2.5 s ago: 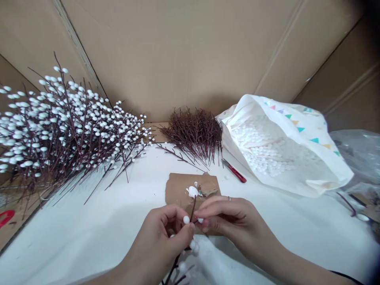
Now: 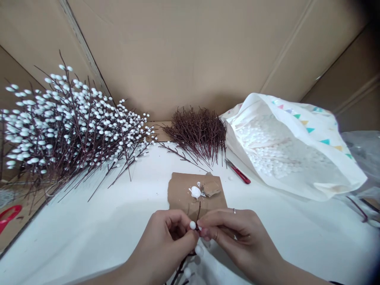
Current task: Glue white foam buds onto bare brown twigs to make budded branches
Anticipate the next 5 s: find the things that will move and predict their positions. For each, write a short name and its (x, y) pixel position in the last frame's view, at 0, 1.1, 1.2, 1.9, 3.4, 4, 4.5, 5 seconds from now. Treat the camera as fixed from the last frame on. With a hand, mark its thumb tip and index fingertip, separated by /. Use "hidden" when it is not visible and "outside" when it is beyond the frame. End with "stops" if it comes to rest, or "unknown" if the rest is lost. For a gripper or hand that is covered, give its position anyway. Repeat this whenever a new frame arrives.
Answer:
brown twig with white buds: (186, 257) (171, 242) (168, 237) (162, 184) (7, 144) outside outside hidden
white foam bud: (200, 229) (190, 207) (184, 194) hidden hidden hidden hidden hidden
left hand: (200, 236)/(195, 241) (187, 193)/(184, 203) (178, 181)/(176, 191) (157, 203)/(145, 161) (0, 133)/outside outside outside (44, 127)/(39, 117)
right hand: (206, 226)/(197, 235) (203, 218)/(198, 220) (192, 251)/(185, 236) (147, 247)/(157, 248) (231, 209)/(220, 212) (227, 209)/(217, 211) (226, 208)/(217, 212) (234, 196)/(223, 200)

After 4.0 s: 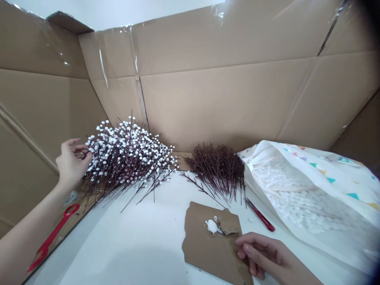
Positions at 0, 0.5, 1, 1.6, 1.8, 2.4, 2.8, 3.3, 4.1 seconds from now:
bare brown twig: (201, 188) (201, 188) (201, 188) (212, 189) (214, 187) (204, 208) (197, 199) (197, 199) (198, 202)
left hand: (94, 153)/(79, 139) (89, 153)/(82, 147) (125, 154)/(122, 148) (206, 187)/(207, 181) (208, 182)/(211, 179) (198, 225)/(200, 217) (188, 217)/(192, 226) (189, 216)/(191, 230) (190, 218)/(192, 235)
right hand: (243, 243)/(234, 249) (242, 245)/(235, 251) (249, 231)/(241, 238) (264, 231)/(255, 235) (268, 227)/(259, 228) (298, 203)/(294, 206) (262, 220)/(253, 218) (232, 230)/(223, 217) (228, 223)/(224, 216)

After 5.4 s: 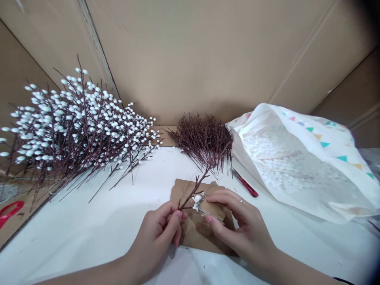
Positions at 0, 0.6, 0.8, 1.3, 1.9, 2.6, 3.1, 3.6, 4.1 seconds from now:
small cardboard glue applicator: (212, 209) (219, 204) (216, 203) (222, 202) (222, 198) (217, 202) (219, 201) (225, 197) (223, 194)
right hand: (210, 215)/(208, 205) (217, 208)/(216, 198) (214, 209)/(213, 199) (219, 206)/(219, 196) (219, 201)/(220, 194) (215, 205)/(210, 199) (216, 202)/(214, 200) (222, 201)/(221, 192) (219, 197)/(219, 190)

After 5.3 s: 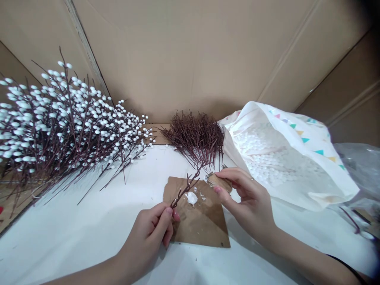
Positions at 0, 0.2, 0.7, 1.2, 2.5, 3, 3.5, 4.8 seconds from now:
small cardboard glue applicator: (220, 183) (222, 183) (218, 187) (219, 185) (207, 199) (225, 184) (218, 186) (222, 182)
left hand: (172, 206)/(179, 224) (168, 204)/(174, 227) (170, 206)/(175, 228) (171, 206)/(175, 229) (170, 205)/(170, 225) (170, 205)/(168, 232) (173, 207)/(170, 233) (174, 210)/(177, 234)
right hand: (217, 187)/(217, 180) (219, 186)/(219, 179) (215, 189)/(215, 183) (214, 188)/(215, 181) (205, 203)/(202, 197) (220, 187)/(221, 180) (214, 189)/(215, 183) (219, 185)/(219, 180)

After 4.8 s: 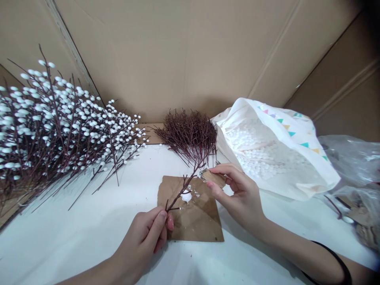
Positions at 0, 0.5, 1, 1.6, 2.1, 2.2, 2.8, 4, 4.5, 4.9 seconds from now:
bare brown twig: (183, 188) (183, 184) (179, 185) (178, 185) (178, 184) (177, 184) (180, 186) (173, 183) (173, 182) (176, 184)
small cardboard glue applicator: (214, 178) (221, 159) (227, 164) (216, 167) (224, 162) (222, 163) (218, 162) (199, 192) (210, 178) (221, 159)
left hand: (167, 209)/(171, 232) (168, 208)/(170, 228) (168, 209)/(167, 228) (166, 209)/(166, 227) (162, 205)/(170, 224) (162, 206)/(170, 224) (164, 208)/(166, 231) (160, 204)/(164, 225) stops
right hand: (210, 181)/(210, 177) (217, 164)/(218, 158) (223, 167)/(225, 162) (213, 170)/(215, 165) (219, 166)/(221, 160) (218, 166)/(220, 160) (214, 166)/(216, 160) (199, 197)/(193, 191) (207, 180)/(205, 176) (216, 163)/(217, 157)

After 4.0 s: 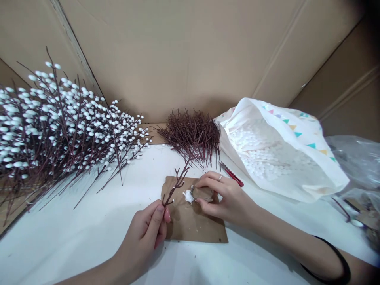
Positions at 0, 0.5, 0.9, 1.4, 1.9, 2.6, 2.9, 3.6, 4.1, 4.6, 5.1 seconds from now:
bare brown twig: (176, 184) (177, 183) (180, 184) (182, 185) (181, 185) (183, 187) stops
small cardboard glue applicator: (202, 193) (215, 179) (225, 160) (220, 160) (223, 160) (232, 153) (229, 155) (234, 153) (232, 153) (230, 155) (235, 153)
left hand: (164, 204)/(168, 225) (164, 204)/(168, 225) (166, 205)/(168, 227) (167, 206)/(168, 229) (167, 206)/(169, 229) (169, 207)/(169, 230) stops
right hand: (202, 198)/(197, 192) (211, 181)/(209, 177) (220, 164)/(221, 157) (216, 164)/(216, 157) (219, 163)/(219, 157) (227, 156)/(229, 150) (224, 157)/(226, 151) (229, 156)/(231, 151) (227, 155)/(229, 151) (224, 157)/(227, 151) (228, 156)/(231, 151)

